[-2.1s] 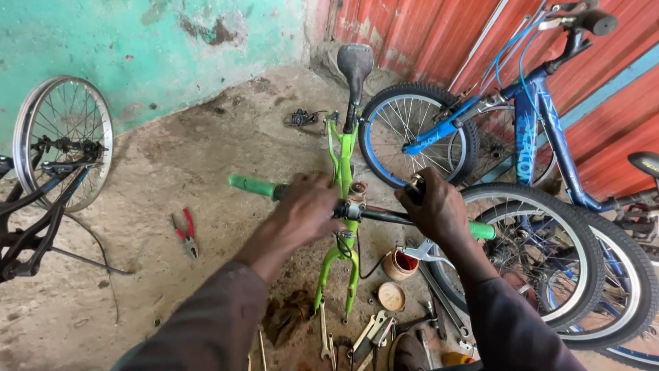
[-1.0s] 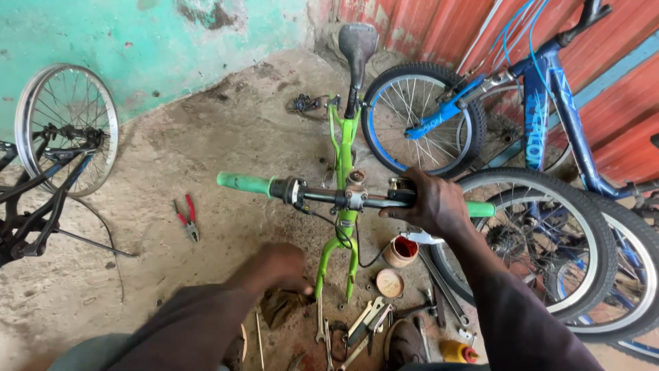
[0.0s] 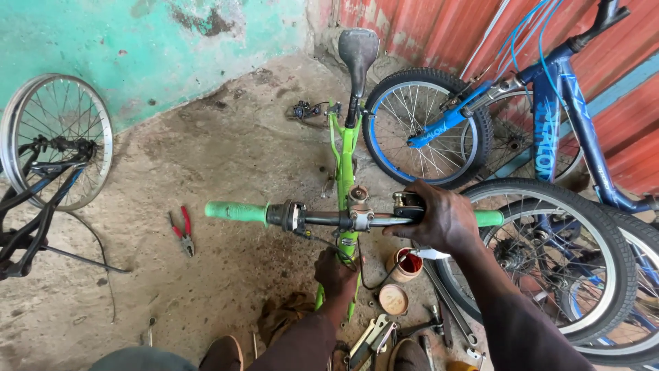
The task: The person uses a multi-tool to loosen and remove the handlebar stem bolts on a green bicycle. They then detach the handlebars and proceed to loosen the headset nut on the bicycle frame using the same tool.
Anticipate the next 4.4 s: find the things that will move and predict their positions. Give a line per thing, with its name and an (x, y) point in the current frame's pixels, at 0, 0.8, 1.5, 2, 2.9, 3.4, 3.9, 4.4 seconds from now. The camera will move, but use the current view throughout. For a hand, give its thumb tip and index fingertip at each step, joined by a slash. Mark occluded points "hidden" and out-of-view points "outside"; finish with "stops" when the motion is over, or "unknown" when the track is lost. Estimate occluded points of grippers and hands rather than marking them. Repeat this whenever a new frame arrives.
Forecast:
black folding multi-tool: (408, 205) (416, 205) (418, 206) (413, 206) (413, 207) (414, 199) (387, 176) (378, 190)
left hand: (363, 258)/(341, 252) (267, 215)/(271, 206) (273, 235)/(266, 216) (287, 231)/(265, 215) (284, 222)/(270, 203) (356, 227)/(348, 215) (364, 231)/(349, 217) (365, 231)/(353, 211)
right hand: (390, 231)/(408, 200) (396, 229)/(416, 200) (400, 232)/(416, 204) (396, 233)/(415, 206) (393, 233)/(416, 205) (393, 210)/(413, 200) (379, 169)/(375, 177) (366, 192)/(362, 191)

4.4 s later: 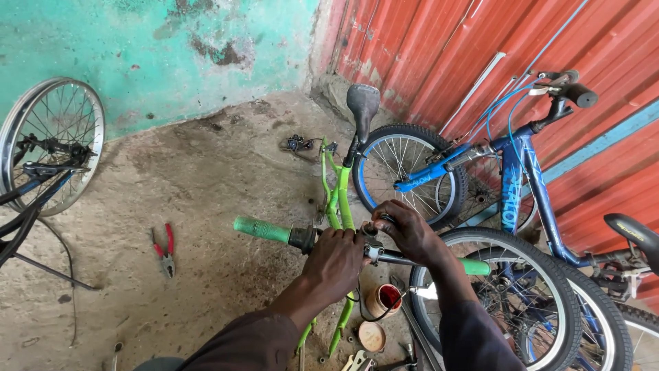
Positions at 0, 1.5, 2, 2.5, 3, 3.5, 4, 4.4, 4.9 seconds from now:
black folding multi-tool: (385, 220) (379, 209) (381, 215) (376, 219) (460, 212) (465, 229) hidden hidden hidden
left hand: (368, 257)/(356, 237) (369, 256)/(357, 235) (368, 257)/(354, 249) (367, 255)/(354, 242) (339, 253)/(328, 224) (272, 264)/(271, 250) (253, 207)/(250, 206) (260, 209)/(254, 212) (278, 206)/(265, 194)
right hand: (374, 220)/(370, 220) (366, 224)/(370, 205) (369, 218)/(389, 221) (362, 225)/(383, 206) (437, 219)/(452, 210) (463, 220)/(462, 217) (467, 246)/(469, 251) (460, 242)/(462, 252) (457, 244)/(463, 255)

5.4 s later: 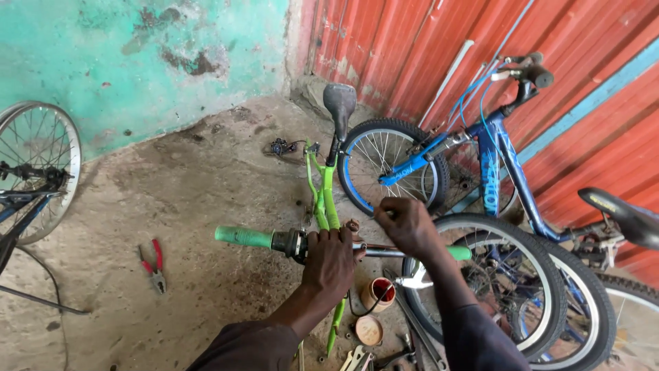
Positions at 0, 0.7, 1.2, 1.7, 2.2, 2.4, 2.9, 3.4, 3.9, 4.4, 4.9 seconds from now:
black folding multi-tool: (387, 214) (363, 214) (357, 211) (372, 217) hidden hidden hidden (367, 209) (362, 217) stops
left hand: (368, 249)/(340, 237) (369, 251)/(344, 232) (371, 250)/(346, 240) (370, 250)/(344, 236) (370, 250)/(346, 243) (372, 250)/(346, 242) (370, 251)/(346, 243) (368, 257)/(345, 230) (358, 255)/(346, 239) (352, 249)/(345, 232) (360, 249)/(341, 235)
right hand: (378, 213)/(379, 226) (358, 222)/(366, 222) (352, 219)/(362, 218) (358, 219)/(371, 226) (368, 221)/(369, 220) (373, 218)/(368, 220) (367, 217)/(372, 213) (362, 221)/(361, 202) (355, 219)/(384, 210) (342, 221)/(381, 211) (351, 217)/(366, 207)

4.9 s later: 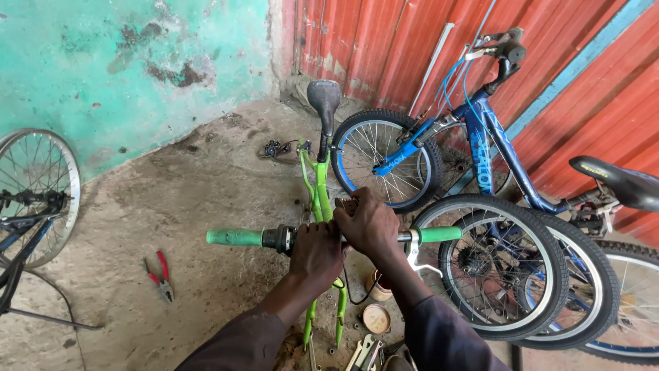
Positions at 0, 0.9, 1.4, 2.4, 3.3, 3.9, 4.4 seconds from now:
black folding multi-tool: (348, 206) (404, 192) (364, 200) (361, 215) (356, 224) (340, 226) (335, 224)
left hand: (353, 241)/(333, 229) (340, 236)/(347, 254) (368, 220)/(345, 199) (366, 232)/(355, 200) (359, 229)/(351, 189) (329, 213)/(323, 197) (315, 198)/(320, 207)
right hand: (339, 210)/(355, 198) (398, 176)/(395, 182) (382, 183)/(369, 180) (386, 178)/(350, 194) (369, 180)/(338, 201) (352, 203)/(345, 203) (351, 199)/(341, 210)

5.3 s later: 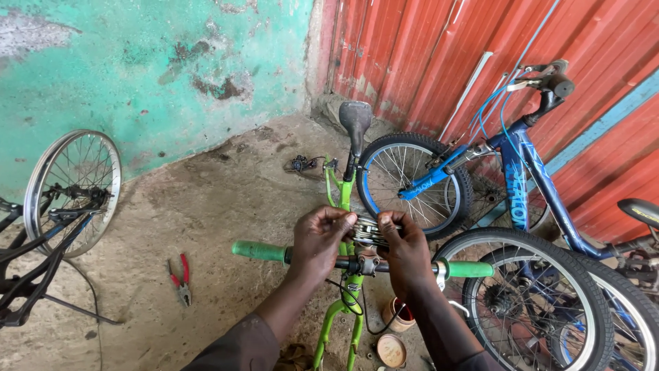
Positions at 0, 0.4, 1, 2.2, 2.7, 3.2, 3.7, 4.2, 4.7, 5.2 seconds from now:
black folding multi-tool: (371, 233) (371, 242) (375, 250) (378, 244) (367, 251) (369, 224) (368, 233) (377, 240) (372, 241) (369, 246)
left hand: (354, 217)/(351, 218) (360, 214)/(362, 230) (380, 230)/(368, 241) (365, 213)/(371, 243) (373, 202)/(361, 223) (371, 224)/(364, 198) (363, 214)/(358, 203) (374, 220)/(375, 209) (371, 213)/(364, 212) (374, 216)/(375, 206)
right hand: (381, 213)/(375, 218) (397, 212)/(381, 219) (388, 204)/(393, 210) (397, 200)/(387, 220) (366, 224)/(356, 224) (385, 206)/(367, 204) (381, 216)/(364, 204) (389, 215)/(362, 216) (386, 215)/(360, 225) (381, 213)/(358, 229)

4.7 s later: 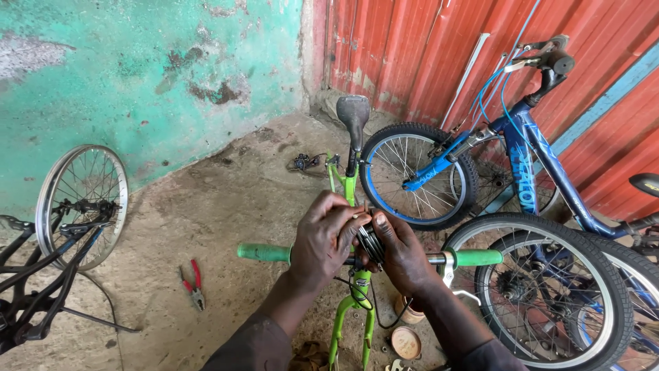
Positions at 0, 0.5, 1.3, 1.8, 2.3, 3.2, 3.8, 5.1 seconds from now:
black folding multi-tool: (369, 241) (365, 246) (365, 249) (365, 255) (380, 239) (368, 240) (378, 259) (395, 223)
left hand: (366, 213)/(359, 212) (368, 216)/(369, 206) (355, 213)/(356, 211) (360, 221)/(359, 216) (381, 251)/(377, 222) (357, 230)/(362, 220) (355, 238)/(362, 233) (365, 249)/(361, 244)
right hand: (381, 214)/(356, 225) (375, 212)/(355, 229) (369, 244)/(353, 228) (365, 232)/(354, 224) (399, 211)/(364, 219) (369, 222)/(362, 224) (358, 251)/(356, 243) (386, 220)/(384, 230)

